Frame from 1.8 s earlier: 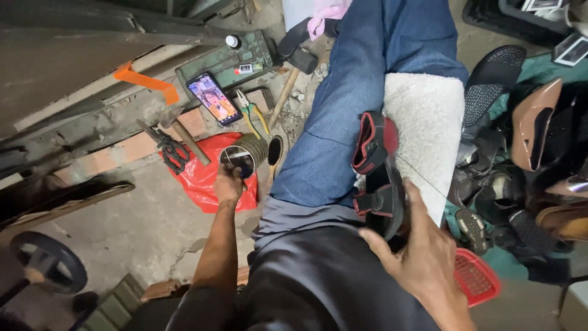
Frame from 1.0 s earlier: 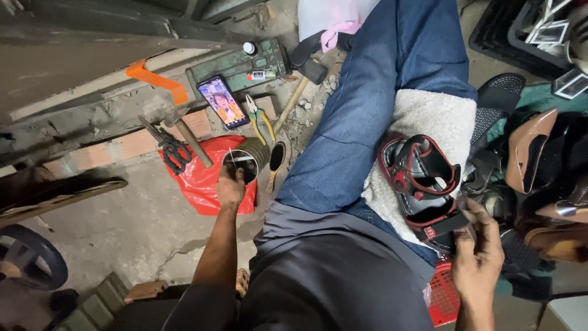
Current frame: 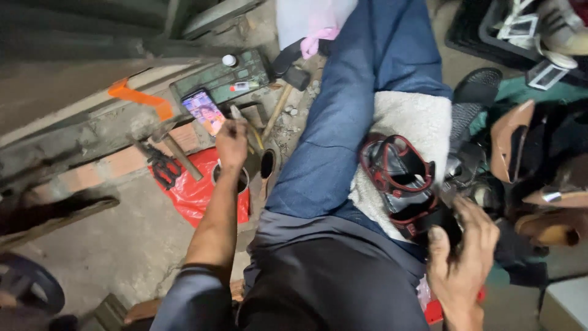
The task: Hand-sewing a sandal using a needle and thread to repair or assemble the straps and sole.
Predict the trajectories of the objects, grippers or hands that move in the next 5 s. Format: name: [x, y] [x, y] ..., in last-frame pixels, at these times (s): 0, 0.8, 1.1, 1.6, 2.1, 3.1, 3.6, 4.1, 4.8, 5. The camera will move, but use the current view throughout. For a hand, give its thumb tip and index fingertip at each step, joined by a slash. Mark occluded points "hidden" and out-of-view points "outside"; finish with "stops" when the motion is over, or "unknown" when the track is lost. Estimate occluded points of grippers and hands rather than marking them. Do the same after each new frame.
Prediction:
black and red sandal: [401, 184] [432, 160] [423, 166] [454, 241] outside [584, 264] [570, 255] [578, 280] [577, 243] [554, 226]
small lighter with red top: [243, 86] [241, 91] [245, 104] [265, 159] [408, 280] [433, 207] [433, 256] [492, 281] [502, 224] [503, 221]
left hand: [240, 123]/[244, 127] [235, 87]/[241, 99] [238, 96]/[243, 105] [260, 161]/[275, 139] [424, 301]/[437, 297] [449, 218]/[449, 218] [451, 272]/[446, 266] [520, 299]/[531, 282] [516, 233]/[525, 243] [509, 230]/[516, 239]
right hand: [438, 231]/[456, 203] [443, 196]/[443, 186] [431, 181]/[438, 185] [431, 261]/[488, 253] outside [553, 276]/[550, 272] [531, 265]/[536, 262] [544, 297]/[547, 286] [573, 255]/[571, 249] [545, 242]/[551, 233]

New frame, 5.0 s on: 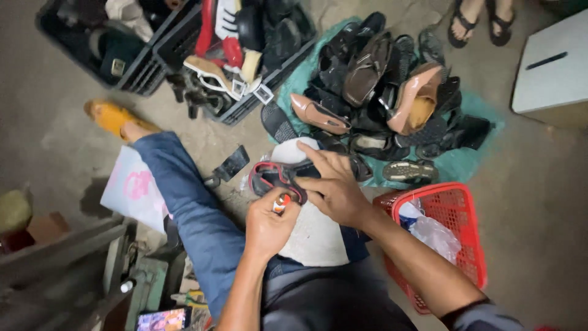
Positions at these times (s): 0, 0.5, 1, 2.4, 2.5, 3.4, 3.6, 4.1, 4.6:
black and red sandal: [292, 180] [302, 179] [299, 179] [279, 193] [279, 194] [273, 201] [273, 202] [269, 205] [265, 206]
small lighter with red top: [281, 203] [253, 222] [285, 210] [281, 214] [281, 213] [277, 221] [278, 222] [274, 222] [273, 223]
left hand: [291, 202]/[296, 203] [271, 213]/[266, 195] [289, 212]/[292, 192] [273, 204]/[287, 220] [272, 205]/[288, 217] [271, 211]/[287, 224] [270, 215]/[284, 224] [265, 224]/[281, 231] [263, 225]/[279, 232]
right hand: [305, 188]/[296, 184] [310, 194]/[307, 191] [319, 195]/[317, 191] [304, 218]/[300, 215] [305, 219]/[300, 217] [298, 230]/[294, 226] [299, 231]/[295, 228] [302, 232]/[297, 233] [301, 234]/[295, 236]

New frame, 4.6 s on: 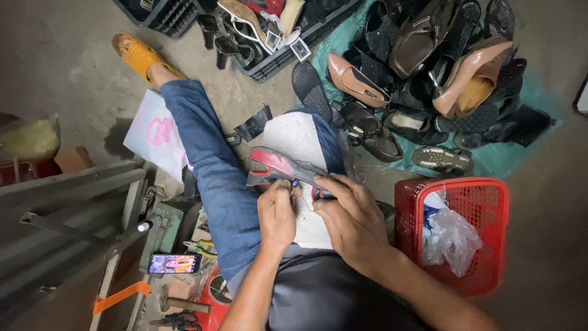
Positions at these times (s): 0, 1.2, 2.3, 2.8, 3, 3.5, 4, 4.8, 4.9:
black and red sandal: [289, 170] [277, 176] [277, 157] [280, 154] [280, 152] [275, 161] [280, 173] [291, 203] [291, 206]
small lighter with red top: [294, 189] [270, 216] [286, 193] [295, 186] [295, 186] [253, 203] [206, 221] [222, 232] [218, 235]
left hand: [283, 190]/[299, 199] [294, 212]/[283, 205] [278, 176]/[296, 190] [287, 174]/[295, 199] [286, 178]/[293, 201] [267, 193]/[282, 206] [232, 214]/[223, 201] [242, 225]/[239, 216] [238, 227]/[233, 219]
right hand: [324, 206]/[318, 207] [378, 175]/[375, 151] [306, 186]/[301, 185] [305, 192]/[299, 191] [305, 195]/[300, 192] [313, 189]/[309, 187] [361, 164]/[354, 171] [351, 187]/[333, 180] [349, 189]/[334, 176]

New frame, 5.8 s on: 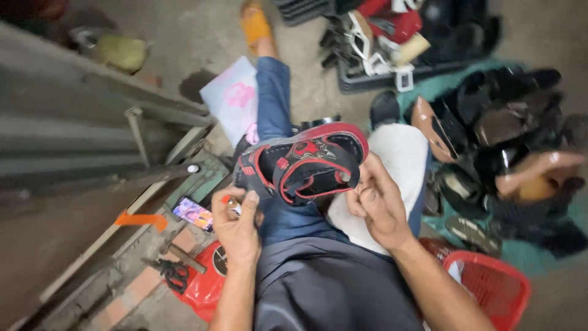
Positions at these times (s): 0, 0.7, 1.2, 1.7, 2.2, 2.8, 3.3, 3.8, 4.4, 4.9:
black and red sandal: [301, 165] [164, 214] [107, 248] [49, 281] [45, 275] [33, 302] [33, 309] [35, 310] [48, 286] [68, 282]
small lighter with red top: [232, 206] [154, 269] [112, 301] [95, 314] [70, 304] hidden hidden hidden hidden outside
left hand: [253, 193]/[241, 190] [163, 251]/[157, 258] [121, 282]/[114, 286] [99, 297]/[88, 289] [66, 307]/[91, 310] [109, 269]/[124, 287] [84, 286]/[97, 312] [68, 294]/[102, 316] [58, 306]/[112, 271] [77, 323]/[74, 318]
right hand: [366, 188]/[353, 146] [178, 221]/[164, 190] [110, 266]/[59, 199] [83, 281]/[28, 234] [75, 282]/[26, 224] [45, 312]/[4, 257] [38, 316]/outside [42, 318]/outside [43, 289]/[3, 228] [45, 267]/[29, 206]

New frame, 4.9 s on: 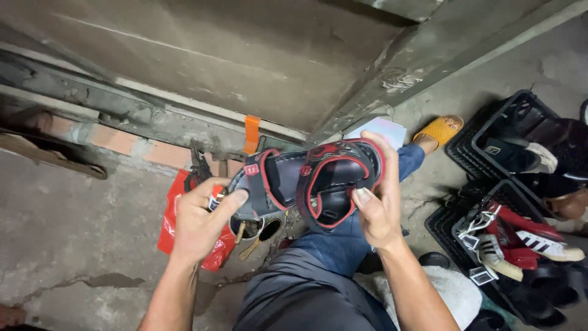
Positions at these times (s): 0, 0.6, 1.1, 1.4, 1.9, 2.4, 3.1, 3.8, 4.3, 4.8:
black and red sandal: [308, 182] [332, 200] [354, 201] [351, 203] [351, 206] [358, 200] [314, 187] [308, 189] [334, 199] [384, 246]
small lighter with red top: [216, 197] [264, 227] [275, 219] [306, 195] [306, 187] [284, 234] [272, 194] [249, 183] [285, 193] [339, 229]
left hand: [246, 194]/[243, 185] [282, 228]/[279, 230] [303, 236]/[295, 218] [347, 233]/[309, 170] [343, 204]/[314, 166] [317, 231]/[311, 219] [299, 194]/[303, 196] [275, 183]/[285, 176] [311, 196]/[317, 192] [362, 242]/[357, 242]
right hand: [362, 186]/[370, 127] [410, 188]/[348, 175] [421, 172]/[347, 164] [423, 176]/[349, 170] [418, 177]/[344, 173] [424, 170]/[349, 166] [352, 171]/[331, 183] [325, 191]/[327, 186] [326, 227]/[351, 189] [407, 270]/[406, 242]

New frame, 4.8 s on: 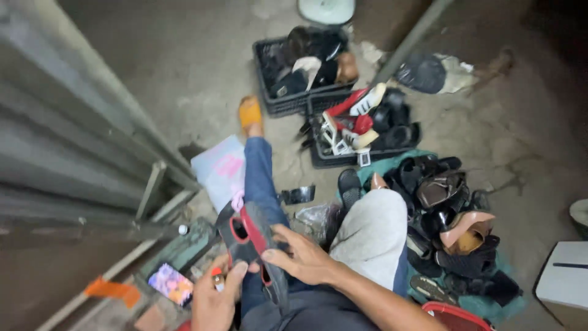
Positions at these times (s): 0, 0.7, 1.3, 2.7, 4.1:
black and red sandal: [254, 248] [247, 256] [326, 260] [327, 218] [373, 198]
small lighter with red top: [218, 279] [212, 285] [287, 307] [273, 275] [201, 248]
left hand: [243, 263]/[244, 266] [235, 265]/[241, 254] [313, 285]/[307, 257] [293, 266]/[286, 254] [202, 250]/[195, 258]
right hand: [265, 252]/[268, 224] [337, 150]/[343, 137] [346, 298]/[315, 257] [336, 228]/[351, 244] [377, 208]/[382, 211]

